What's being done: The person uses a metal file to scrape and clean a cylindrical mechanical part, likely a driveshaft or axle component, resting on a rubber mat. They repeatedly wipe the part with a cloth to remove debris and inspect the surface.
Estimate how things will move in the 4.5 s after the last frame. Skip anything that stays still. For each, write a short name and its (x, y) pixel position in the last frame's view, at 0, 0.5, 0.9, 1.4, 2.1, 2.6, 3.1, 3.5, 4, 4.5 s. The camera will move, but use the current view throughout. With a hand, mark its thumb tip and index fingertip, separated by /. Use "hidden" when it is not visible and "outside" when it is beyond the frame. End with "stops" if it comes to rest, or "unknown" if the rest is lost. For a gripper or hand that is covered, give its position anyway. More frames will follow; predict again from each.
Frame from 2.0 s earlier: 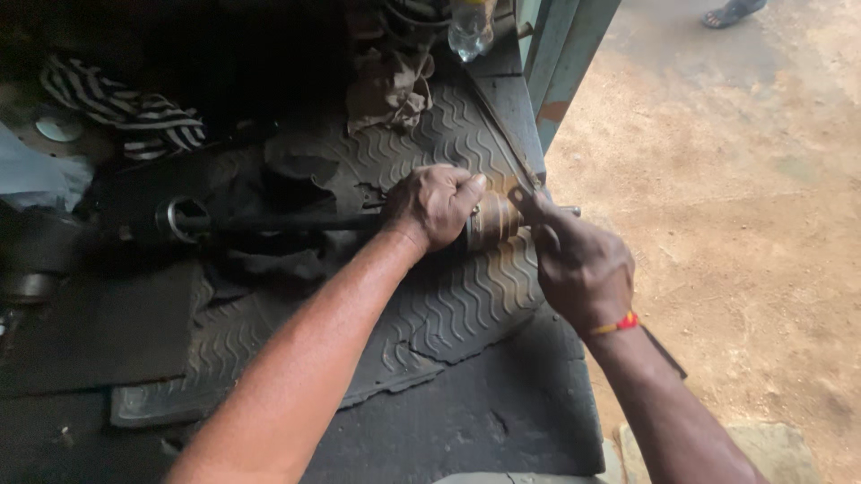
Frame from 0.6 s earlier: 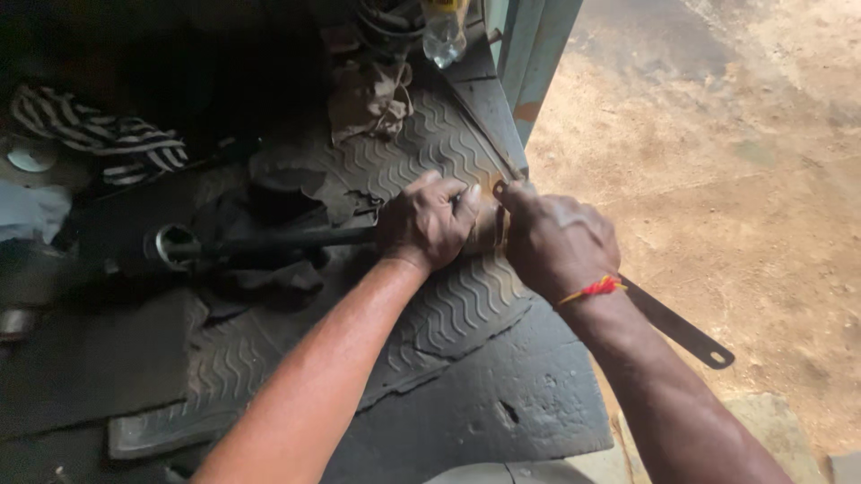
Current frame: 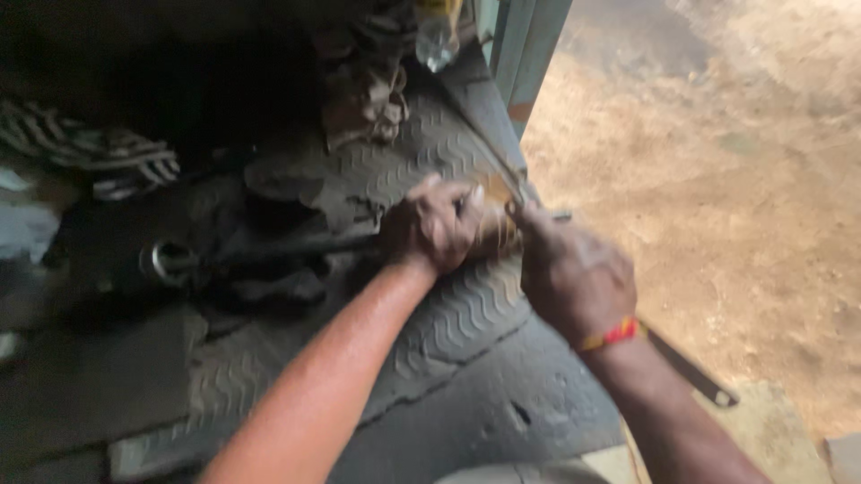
driveshaft with metal joints: (343, 243) (344, 236) (342, 242) (339, 233) (346, 237) (346, 224) (344, 223) (342, 219) (334, 230) (328, 231)
flat metal file blade: (622, 308) (606, 273) (607, 304) (602, 281) (589, 306) (587, 297) (605, 337) (601, 317) (593, 317) (570, 277)
left hand: (482, 187)/(473, 191) (477, 179)/(464, 199) (475, 189)/(466, 187) (491, 253)/(475, 187) (501, 260)/(480, 202) (487, 191)/(469, 188) (483, 181)/(463, 196) (478, 177)/(462, 187) (475, 195)/(462, 194) (480, 207)/(467, 191)
right hand: (530, 229)/(512, 206) (528, 202)/(505, 189) (531, 239)/(517, 212) (523, 205)/(509, 191) (526, 235)/(517, 211) (527, 231)/(517, 198) (524, 268)/(522, 238) (525, 252)/(520, 219) (522, 249)/(507, 215) (500, 212)/(493, 189)

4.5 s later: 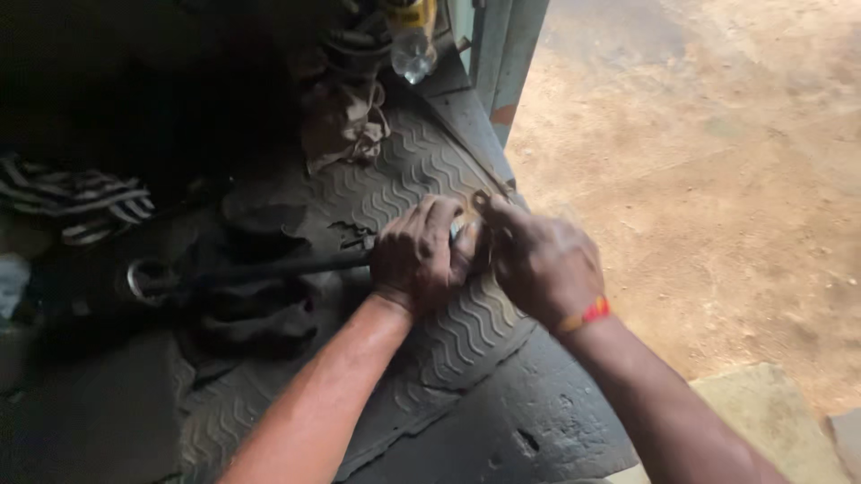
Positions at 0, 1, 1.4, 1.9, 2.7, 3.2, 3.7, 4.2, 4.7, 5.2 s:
driveshaft with metal joints: (318, 263) (332, 274) (341, 275) (344, 269) (344, 268) (339, 268) (342, 265) (344, 263) (346, 284) (346, 276)
flat metal file blade: (572, 293) (607, 316) (610, 347) (585, 365) (564, 327) (568, 330) (609, 384) (484, 378) (499, 365) (499, 365)
beige wiping cloth: (346, 125) (346, 125) (346, 125) (346, 125) (346, 125) (346, 125) (346, 125) (346, 125) (346, 125) (361, 106)
left hand: (474, 226)/(459, 210) (478, 303)/(470, 225) (483, 286)/(465, 218) (491, 278)/(468, 211) (490, 281)/(463, 209) (487, 280)/(469, 212) (491, 280)/(470, 206) (485, 282)/(464, 204) (499, 297)/(459, 230) (503, 286)/(468, 220)
right hand: (495, 230)/(486, 206) (568, 282)/(573, 228) (570, 281)/(572, 240) (544, 304)/(537, 245) (519, 252)/(501, 209) (523, 254)/(508, 213) (552, 320)/(532, 259) (442, 400)/(392, 388) (432, 161)/(415, 150) (363, 106)/(373, 94)

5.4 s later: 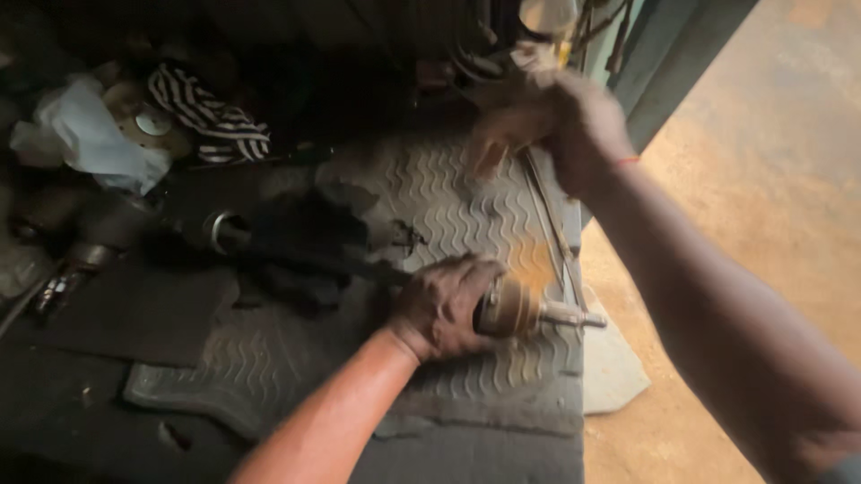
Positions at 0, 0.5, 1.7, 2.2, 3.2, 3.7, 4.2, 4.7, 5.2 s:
driveshaft with metal joints: (377, 273) (370, 270) (377, 271) (372, 293) (368, 313) (370, 296) (365, 306) (368, 292) (360, 291)
beige wiping cloth: (518, 118) (509, 155) (536, 302) (537, 272) (471, 296) (479, 304) (484, 289) (501, 290) (520, 307)
left hand: (513, 347)/(499, 267) (501, 348)/(503, 266) (496, 338)/(497, 268) (484, 368)/(498, 281) (491, 352)/(506, 292) (487, 360)/(486, 286) (487, 361)/(473, 311) (497, 370)/(500, 263) (496, 361)/(508, 275)
right hand: (550, 67)/(522, 78) (569, 119)/(524, 95) (509, 346)/(523, 301) (555, 262)/(538, 256) (480, 337)/(490, 300) (480, 348)/(497, 316) (501, 324)/(500, 291) (499, 307)/(504, 282) (510, 336)/(515, 291)

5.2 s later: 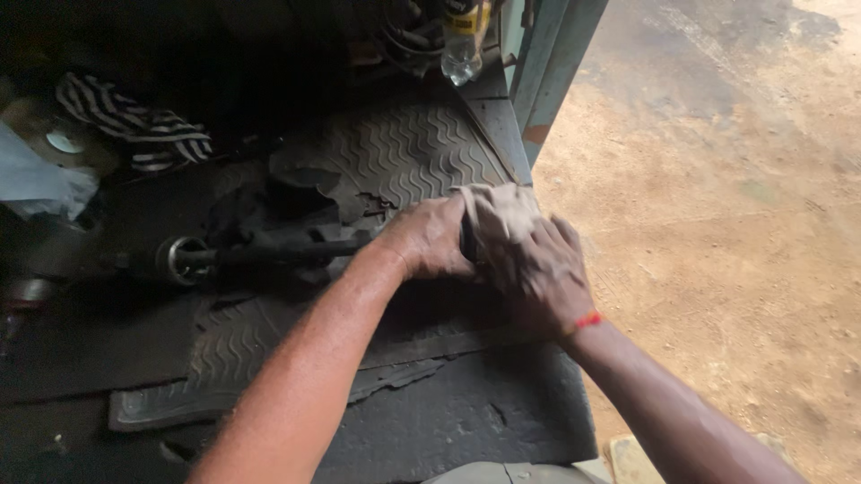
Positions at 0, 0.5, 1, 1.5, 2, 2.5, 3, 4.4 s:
driveshaft with metal joints: (343, 247) (357, 250) (345, 242) (354, 254) (355, 264) (347, 261) stops
beige wiping cloth: (500, 219) (498, 199) (504, 226) (498, 241) (628, 202) (498, 229) (474, 206) (541, 263)
left hand: (488, 279)/(479, 203) (506, 277)/(481, 209) (473, 232)/(461, 204) (482, 272)/(467, 212) (496, 297)/(471, 206) (478, 256)/(463, 212) (492, 279)/(462, 206) (484, 268)/(461, 207)
right hand: (496, 251)/(492, 210) (488, 223)/(483, 195) (467, 284)/(488, 230) (466, 189)/(478, 197) (645, 160)/(625, 162) (495, 261)/(487, 214) (467, 199)/(480, 205) (558, 286)/(553, 289)

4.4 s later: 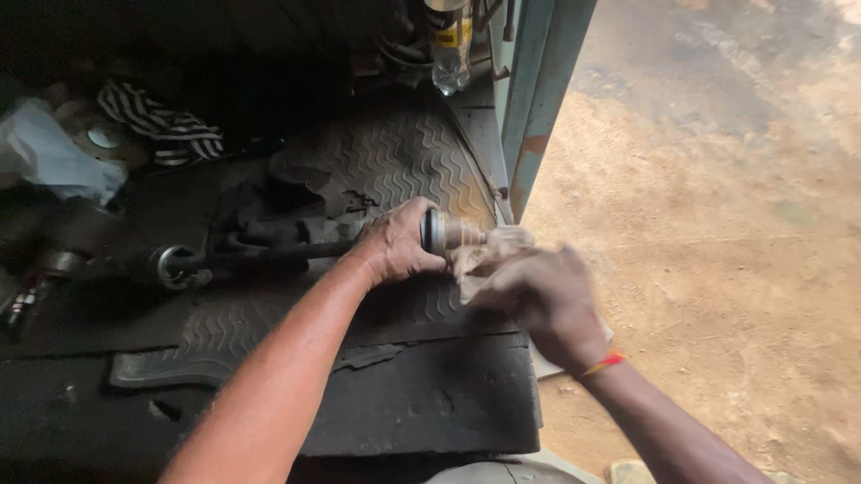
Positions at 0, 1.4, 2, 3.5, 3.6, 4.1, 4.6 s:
driveshaft with metal joints: (320, 250) (327, 259) (322, 265) (315, 262) (314, 263) (319, 268) (324, 268)
beige wiping cloth: (492, 263) (470, 216) (464, 214) (495, 187) (508, 187) (476, 235) (446, 206)
left hand: (449, 268)/(434, 212) (450, 273)/(438, 215) (457, 270)/(438, 221) (456, 272)/(443, 216) (457, 272)/(444, 216) (467, 275)/(442, 228) (448, 251)/(447, 224)
right hand: (507, 286)/(503, 289) (465, 218)/(455, 209) (466, 223)/(449, 210) (498, 177)/(485, 181) (513, 170)/(498, 175) (456, 270)/(456, 234) (437, 240)/(426, 201)

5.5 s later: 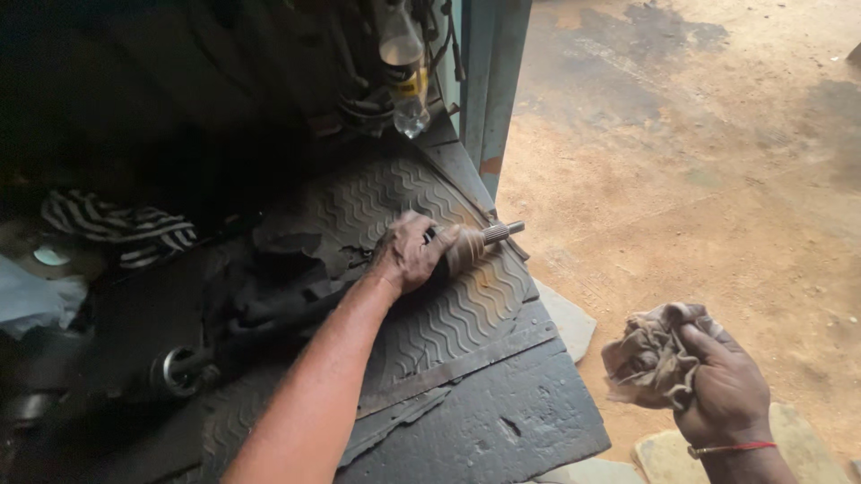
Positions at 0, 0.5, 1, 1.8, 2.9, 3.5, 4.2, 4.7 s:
driveshaft with metal joints: (334, 304) (336, 298) (328, 302) (332, 292) (330, 286) (336, 276) (327, 276) (337, 273)
beige wiping cloth: (654, 356) (628, 350) (468, 244) (470, 232) (495, 253) (444, 218) (474, 207) (489, 267)
left hand: (459, 230)/(438, 231) (471, 276)/(440, 231) (469, 288)/(468, 252) (454, 251)/(439, 239) (435, 222)/(433, 229) (460, 265)/(441, 214) (462, 259)/(442, 218) (468, 262)/(440, 218)
right hand: (694, 325)/(677, 314) (658, 322)/(641, 313) (475, 279)/(464, 249) (472, 247)/(466, 210) (506, 294)/(491, 282) (448, 247)/(440, 222) (479, 243)/(466, 225) (497, 315)/(485, 293)

